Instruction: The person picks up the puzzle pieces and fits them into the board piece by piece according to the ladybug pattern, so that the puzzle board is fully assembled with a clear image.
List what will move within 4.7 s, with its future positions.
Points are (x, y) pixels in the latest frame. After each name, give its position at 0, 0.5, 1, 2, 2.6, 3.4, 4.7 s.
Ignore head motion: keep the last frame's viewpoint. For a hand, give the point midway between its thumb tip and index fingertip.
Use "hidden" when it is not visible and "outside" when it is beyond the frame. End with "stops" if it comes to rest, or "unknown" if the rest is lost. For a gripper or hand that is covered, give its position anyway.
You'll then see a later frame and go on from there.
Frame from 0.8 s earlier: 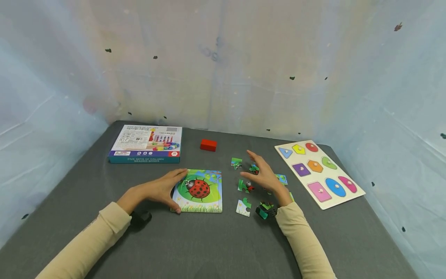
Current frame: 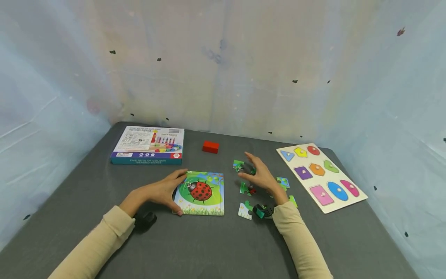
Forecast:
green corner puzzle piece: (238, 165) (238, 165) (237, 165) (222, 165) (198, 174) (192, 177) (190, 176)
right hand: (240, 164) (236, 165) (235, 166) (218, 166) (193, 175) (185, 178) (188, 181)

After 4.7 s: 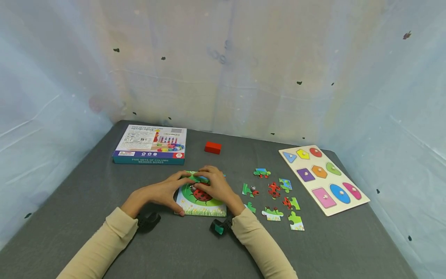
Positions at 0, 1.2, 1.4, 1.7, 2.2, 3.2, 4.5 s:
blue and green edge puzzle piece: (262, 172) (262, 172) (262, 172) (262, 172) (262, 172) (262, 174) (228, 171)
right hand: (191, 182) (204, 177) (218, 173) (240, 170) (256, 169) (255, 173) (221, 173)

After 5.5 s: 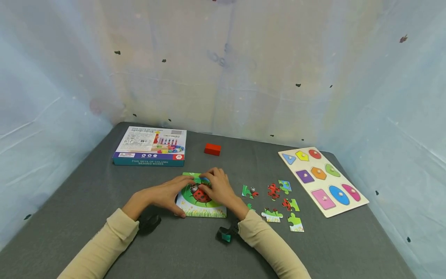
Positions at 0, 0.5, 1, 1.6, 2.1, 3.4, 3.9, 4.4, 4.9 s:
right hand: (196, 182) (196, 182) (196, 182) (198, 182) (198, 182) (199, 183) (198, 183) (202, 189) (203, 190)

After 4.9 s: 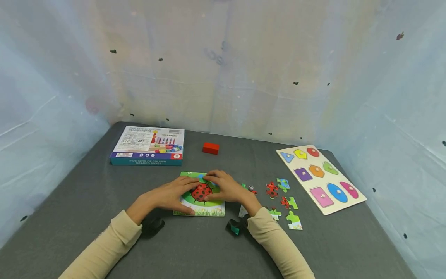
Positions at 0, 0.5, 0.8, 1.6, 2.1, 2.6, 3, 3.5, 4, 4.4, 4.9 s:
blue and light green corner puzzle piece: (283, 184) (283, 184) (283, 184) (283, 184) (283, 184) (283, 184) (284, 184) (283, 184) (285, 184) (271, 177) (243, 174)
right hand: (201, 189) (203, 187) (217, 179) (262, 175) (275, 176) (280, 180) (280, 185) (280, 185) (280, 185) (266, 178) (237, 177)

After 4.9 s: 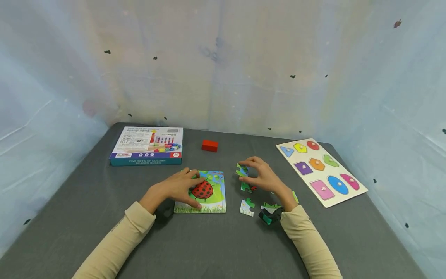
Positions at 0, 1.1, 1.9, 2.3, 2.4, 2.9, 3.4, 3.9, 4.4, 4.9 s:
blue and light green corner puzzle piece: (242, 170) (215, 178) stops
left hand: (200, 195) (202, 195) (203, 195) (204, 196) (204, 196) (204, 196) (193, 195) (186, 196) (183, 196) unknown
right hand: (237, 173) (208, 182) (209, 182) (209, 182) (209, 182) (211, 190) (212, 192) (213, 192) (216, 189) (243, 180)

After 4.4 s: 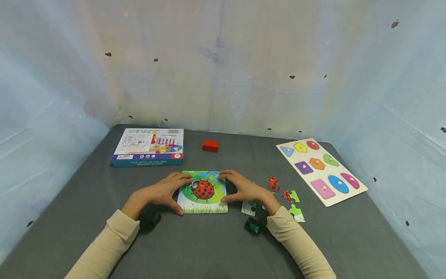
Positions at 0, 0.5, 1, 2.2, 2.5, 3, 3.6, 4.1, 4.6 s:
ladybug head puzzle piece: (250, 184) (250, 184) (249, 186) (241, 183) (224, 182) (198, 188) (191, 190) stops
right hand: (218, 189) (244, 179) (250, 186) (237, 185) (221, 184) (196, 190) (188, 193) stops

